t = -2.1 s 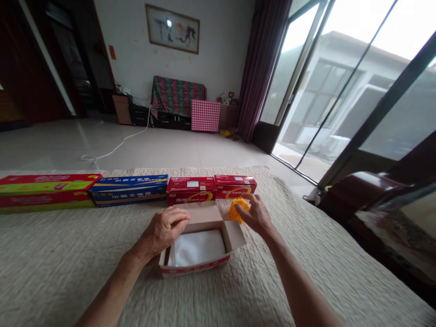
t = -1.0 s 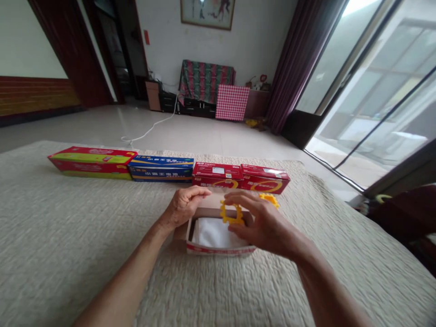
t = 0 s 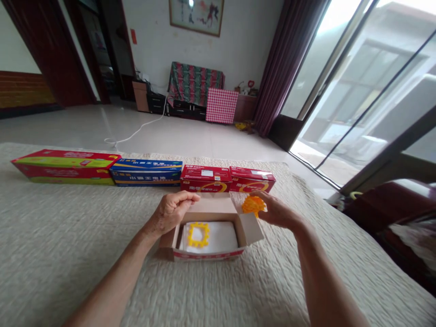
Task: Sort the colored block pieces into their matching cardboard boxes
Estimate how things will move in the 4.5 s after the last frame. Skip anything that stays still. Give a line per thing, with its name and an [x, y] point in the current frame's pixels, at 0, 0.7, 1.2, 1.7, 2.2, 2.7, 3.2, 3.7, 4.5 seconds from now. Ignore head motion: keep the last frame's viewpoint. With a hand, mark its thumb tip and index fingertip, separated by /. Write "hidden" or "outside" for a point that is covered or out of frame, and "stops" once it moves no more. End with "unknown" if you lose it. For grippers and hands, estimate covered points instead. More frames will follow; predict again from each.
yellow square frame block: [255, 202] [233, 218] [221, 234] [221, 234] [221, 234] [221, 234] [221, 234] [221, 234] hidden
yellow block with round hole: hidden hidden [254, 200] [254, 203] [255, 193] [198, 234] [198, 238] stops
yellow solid square block: hidden hidden hidden hidden [252, 205] [252, 205] [253, 204] [254, 204] [228, 231]
right hand: [264, 212]/[248, 196] [240, 226]/[227, 209] [238, 231]/[223, 214] [262, 212]/[249, 198] [256, 202]/[250, 190] [206, 247]/[191, 224] [229, 216]/[220, 204] [260, 213]/[248, 200] [232, 241]/[220, 223]

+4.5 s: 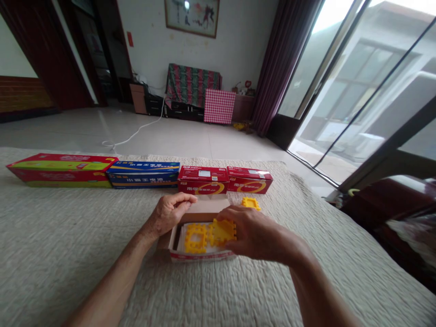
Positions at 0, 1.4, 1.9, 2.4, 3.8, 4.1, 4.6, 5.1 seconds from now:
yellow square frame block: [251, 203] [251, 204] [202, 229] [196, 240] stops
yellow solid square block: hidden hidden [248, 206] [248, 206] [236, 210] [226, 228] [219, 236] [219, 236]
right hand: [229, 241]/[217, 223] [256, 209]/[247, 200] [211, 242]/[199, 221] [209, 233]/[200, 217] [241, 219]/[233, 203] [230, 240]/[221, 223] [226, 235]/[218, 233] [205, 240]/[200, 249]

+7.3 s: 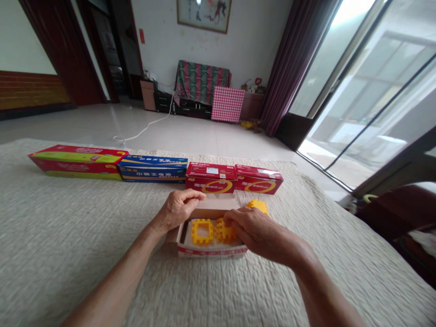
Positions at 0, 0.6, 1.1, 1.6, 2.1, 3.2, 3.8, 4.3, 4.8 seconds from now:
yellow solid square block: [257, 206] [258, 206] [262, 201] [204, 231] [205, 236] stops
yellow block with arched opening: hidden hidden [256, 207] [256, 207] [256, 207] [257, 207] [235, 220] [229, 232] [229, 232]
right hand: [236, 222]/[229, 228] [272, 214]/[256, 198] [267, 208]/[257, 196] [212, 246]/[199, 221] [217, 228]/[207, 214] [262, 217]/[257, 205] [245, 235]/[236, 211] [245, 232]/[238, 211] [259, 218]/[254, 203]

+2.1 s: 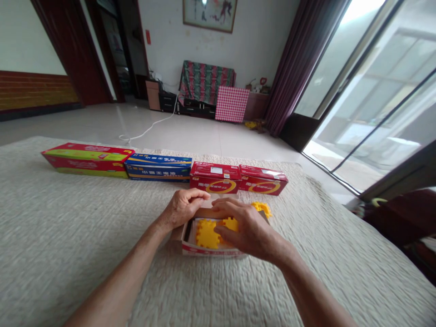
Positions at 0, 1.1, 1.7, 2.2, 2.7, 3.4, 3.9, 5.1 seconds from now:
yellow block with arched opening: [261, 209] [261, 209] [240, 221] [233, 232] stops
yellow window grid block: hidden hidden hidden hidden [260, 209] [260, 206] [214, 227] [208, 234]
right hand: [222, 228]/[212, 213] [266, 218]/[261, 206] [249, 235]/[241, 211] [250, 233]/[243, 211] [263, 219]/[258, 204] [263, 215]/[260, 210] [225, 245]/[216, 231] [265, 218]/[256, 208]

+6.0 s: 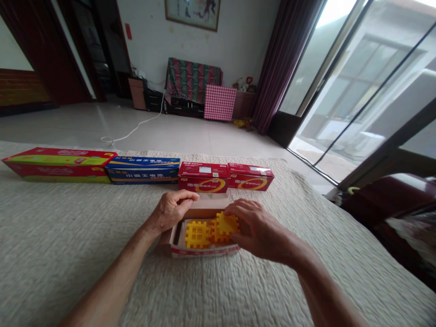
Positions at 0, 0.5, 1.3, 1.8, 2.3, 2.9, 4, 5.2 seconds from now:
red and white cardboard box: [206, 233] [206, 234] [207, 234] [206, 233] [207, 234] [208, 233] [207, 235] [204, 243]
yellow solid square block: [227, 223] [223, 235] [223, 235] [223, 235] [223, 235] [223, 235] [223, 235] hidden
yellow solid square block: hidden [248, 207] [256, 190] [199, 230] [200, 235] [200, 235] [200, 235] hidden
left hand: [192, 201]/[198, 200] [192, 201]/[198, 200] [192, 201]/[198, 200] [191, 200]/[199, 198] [190, 199]/[197, 198] [154, 208]/[154, 201] [183, 222]/[180, 199] [181, 220]/[185, 204]
right hand: [238, 233]/[226, 221] [259, 206]/[248, 196] [256, 198]/[253, 186] [207, 240]/[195, 219] [245, 206]/[237, 191] [261, 212]/[253, 206] [238, 225]/[241, 202] [231, 233]/[232, 223]

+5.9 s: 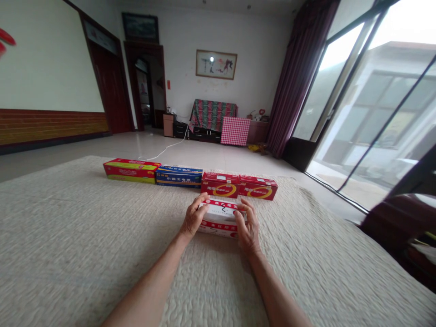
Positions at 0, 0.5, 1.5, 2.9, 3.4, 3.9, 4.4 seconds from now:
red and white cardboard box: [219, 218] [222, 216] [200, 245] [198, 243] [199, 245] [198, 247] [201, 242]
left hand: [208, 204]/[210, 198] [207, 206]/[209, 201] [180, 226]/[185, 221] [182, 243]/[187, 216] [180, 247]/[189, 216] [176, 249]/[189, 215] [180, 242]/[194, 213]
right hand: [238, 212]/[236, 209] [242, 211]/[242, 203] [221, 244]/[225, 224] [223, 250]/[226, 219] [222, 254]/[227, 218] [223, 257]/[228, 218] [221, 251]/[229, 218]

